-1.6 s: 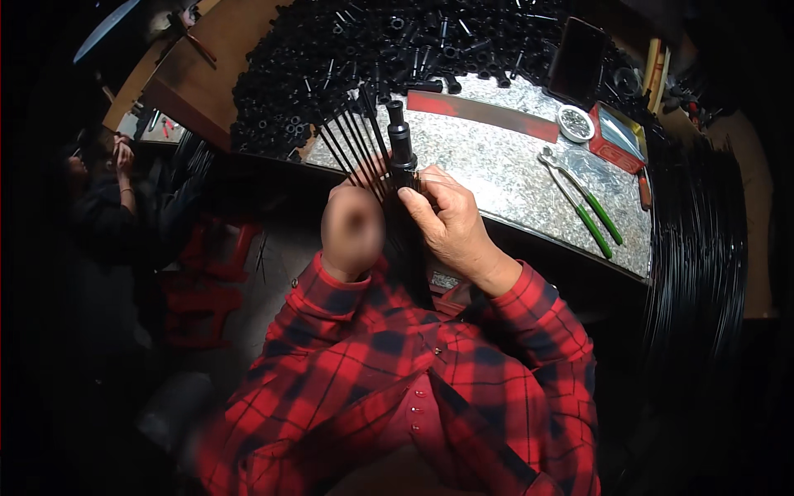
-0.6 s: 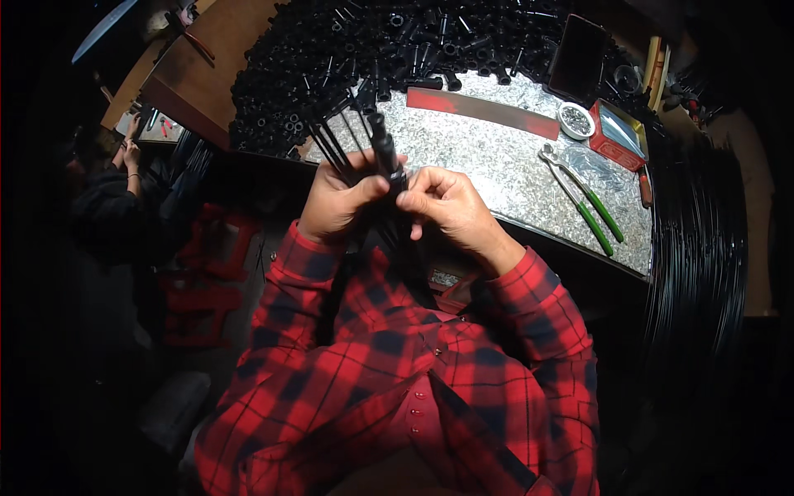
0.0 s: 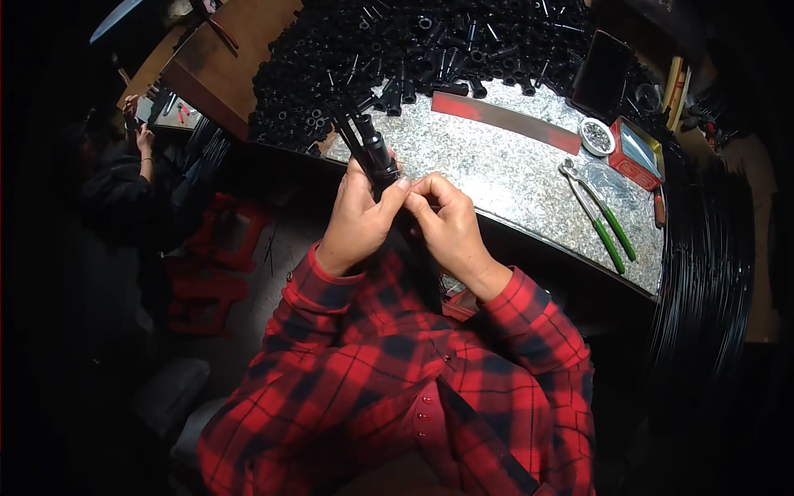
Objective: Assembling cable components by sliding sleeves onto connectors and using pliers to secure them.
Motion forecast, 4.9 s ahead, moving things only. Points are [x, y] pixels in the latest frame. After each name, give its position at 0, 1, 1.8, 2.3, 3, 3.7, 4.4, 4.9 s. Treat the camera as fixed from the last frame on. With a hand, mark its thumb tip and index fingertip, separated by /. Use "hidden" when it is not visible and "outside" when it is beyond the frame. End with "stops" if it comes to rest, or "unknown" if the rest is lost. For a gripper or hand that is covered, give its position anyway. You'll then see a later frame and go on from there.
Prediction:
bundle of black rods with connector sleeve: [381, 171] [381, 174] [384, 209] [390, 228] [407, 227] [429, 225] [438, 213] [438, 213]
green-handled pliers: [595, 211] [595, 211] [586, 195] [523, 238] [507, 247] [495, 267] [495, 288] [503, 283]
left hand: [402, 181]/[391, 157] [407, 189]/[396, 172] [434, 223]/[415, 224] [446, 251]/[423, 233] [461, 272]/[444, 217] [468, 286]/[465, 243] [469, 282]/[469, 238] [473, 272]/[468, 225]
right hand: [404, 197]/[412, 203] [437, 222]/[445, 212] [597, 228]/[610, 230] [563, 244]/[572, 238] [554, 252]/[556, 244] [520, 279]/[527, 267] [526, 303]/[526, 286] [528, 312]/[528, 297]

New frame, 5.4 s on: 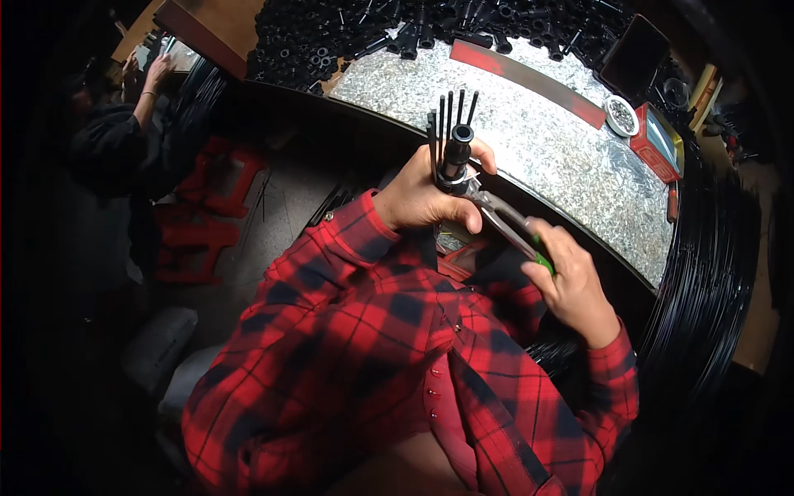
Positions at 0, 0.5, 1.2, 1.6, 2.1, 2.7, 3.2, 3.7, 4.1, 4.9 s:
bundle of black rods with connector sleeve: [452, 161] [457, 169] [458, 171] [468, 187] [427, 149] [425, 160] [437, 156] [424, 174] [448, 209] [459, 168]
green-handled pliers: [510, 224] [514, 230] [530, 240] [528, 245] [520, 231] [559, 204] [547, 214] [530, 237] [513, 296] [520, 243]
left hand: [483, 239]/[486, 179] [483, 249]/[487, 170] [476, 252]/[478, 185] [488, 273]/[471, 197] [428, 195]/[446, 172] [439, 212]/[445, 185] [481, 220]/[450, 185] [458, 240]/[449, 187] [456, 286]/[494, 228] [466, 257]/[497, 200]
right hand: [532, 266]/[536, 224] [531, 266]/[540, 251] [564, 263]/[577, 241] [564, 262]/[577, 243] [536, 277]/[561, 257] [594, 215]/[614, 214] [594, 227]/[607, 232] [566, 265]/[586, 263] [522, 361]/[530, 329] [542, 292]/[557, 269]

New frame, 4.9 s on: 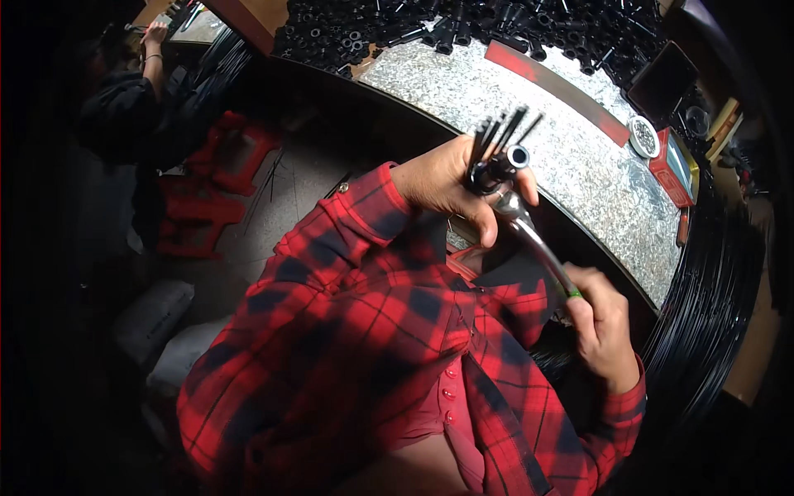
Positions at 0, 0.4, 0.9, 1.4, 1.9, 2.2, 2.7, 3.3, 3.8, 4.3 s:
bundle of black rods with connector sleeve: [491, 169] [506, 194] [495, 185] [503, 190] [479, 223] [462, 218] [460, 193] [484, 185] [480, 194] [478, 196]
green-handled pliers: [540, 249] [553, 254] [538, 249] [562, 241] [644, 132] [626, 116] [635, 109] [553, 211] [527, 210] [537, 204]
left hand: [491, 258]/[524, 205] [505, 275]/[532, 221] [514, 259]/[511, 219] [521, 252]/[520, 210] [498, 290]/[522, 218] [490, 289]/[463, 245] [493, 261]/[511, 183] [511, 249]/[519, 169] [506, 262]/[517, 165] [499, 264]/[512, 166]
right hand: [555, 299]/[572, 279] [566, 286]/[565, 249] [544, 279]/[546, 257] [568, 251]/[590, 253] [659, 161]/[660, 153] [648, 139]/[647, 137] [652, 135]/[652, 131] [516, 220]/[518, 204] [504, 223]/[504, 209] [496, 223]/[504, 212]

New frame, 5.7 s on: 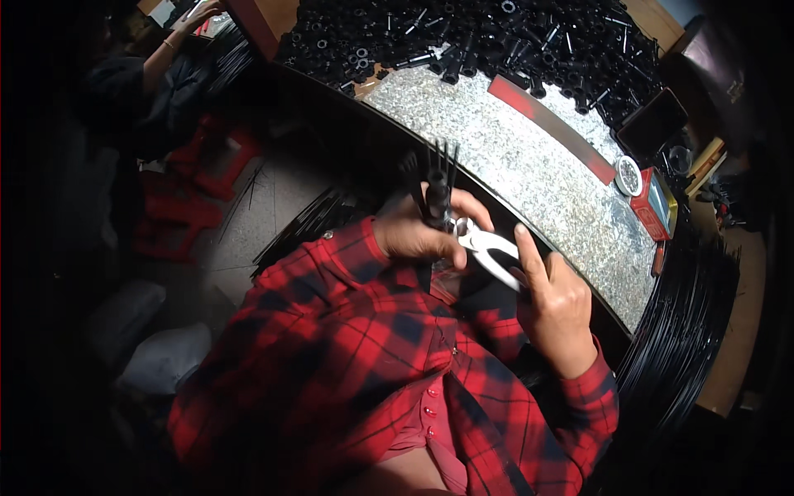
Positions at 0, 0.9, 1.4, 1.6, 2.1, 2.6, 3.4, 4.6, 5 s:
bundle of black rods with connector sleeve: [435, 201] [450, 202] [446, 202] [450, 205] [456, 205] [440, 199] [408, 132] [525, 225] [570, 217]
green-handled pliers: [501, 257] [517, 260] [513, 259] [515, 260] [519, 262] [523, 266] [536, 243] [632, 278] [632, 278]
left hand: [457, 262]/[487, 212] [478, 271]/[501, 220] [484, 263]/[493, 227] [480, 270]/[494, 228] [486, 277]/[500, 226] [469, 271]/[485, 220] [382, 144]/[465, 153] [568, 170]/[566, 108] [589, 205]/[591, 188]
right hand: [528, 276]/[523, 228] [529, 270]/[538, 224] [524, 267]/[539, 222] [531, 265]/[541, 224] [543, 275]/[542, 227] [540, 286]/[536, 235] [537, 277]/[557, 230] [469, 257]/[482, 263] [539, 248]/[538, 238]

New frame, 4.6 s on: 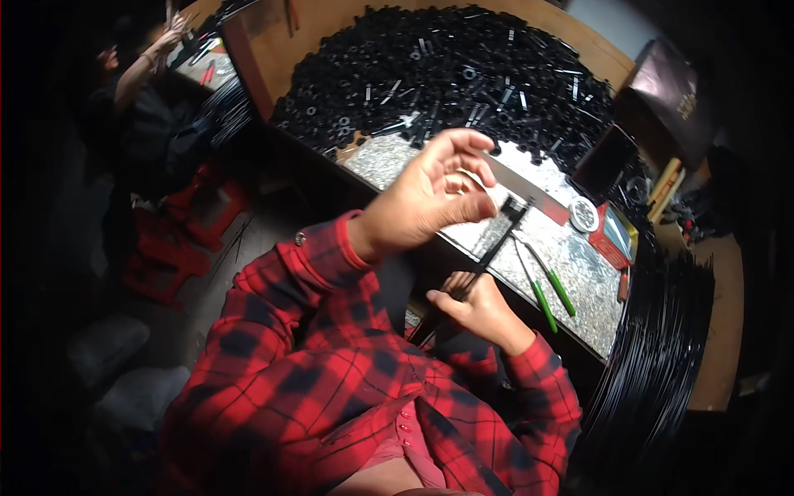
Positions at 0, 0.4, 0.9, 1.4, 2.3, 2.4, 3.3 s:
bundle of black rods with connector sleeve: [481, 267] [504, 245] [505, 238] [510, 231] [514, 227] [503, 223] [499, 225]
small black plastic ring: hidden hidden hidden hidden [420, 129] [455, 139] [505, 182]
left hand: [494, 206]/[497, 160] [513, 231]/[515, 218] [520, 217]/[516, 210] [508, 190]/[511, 185] [420, 136]/[423, 125] [449, 146]/[458, 132] [496, 195]/[514, 174]
right hand: [433, 297]/[446, 303] [482, 275]/[483, 269] [495, 242]/[504, 247] [513, 226]/[507, 210] [512, 222]/[509, 215] [503, 217]/[498, 203] [497, 219]/[490, 214]

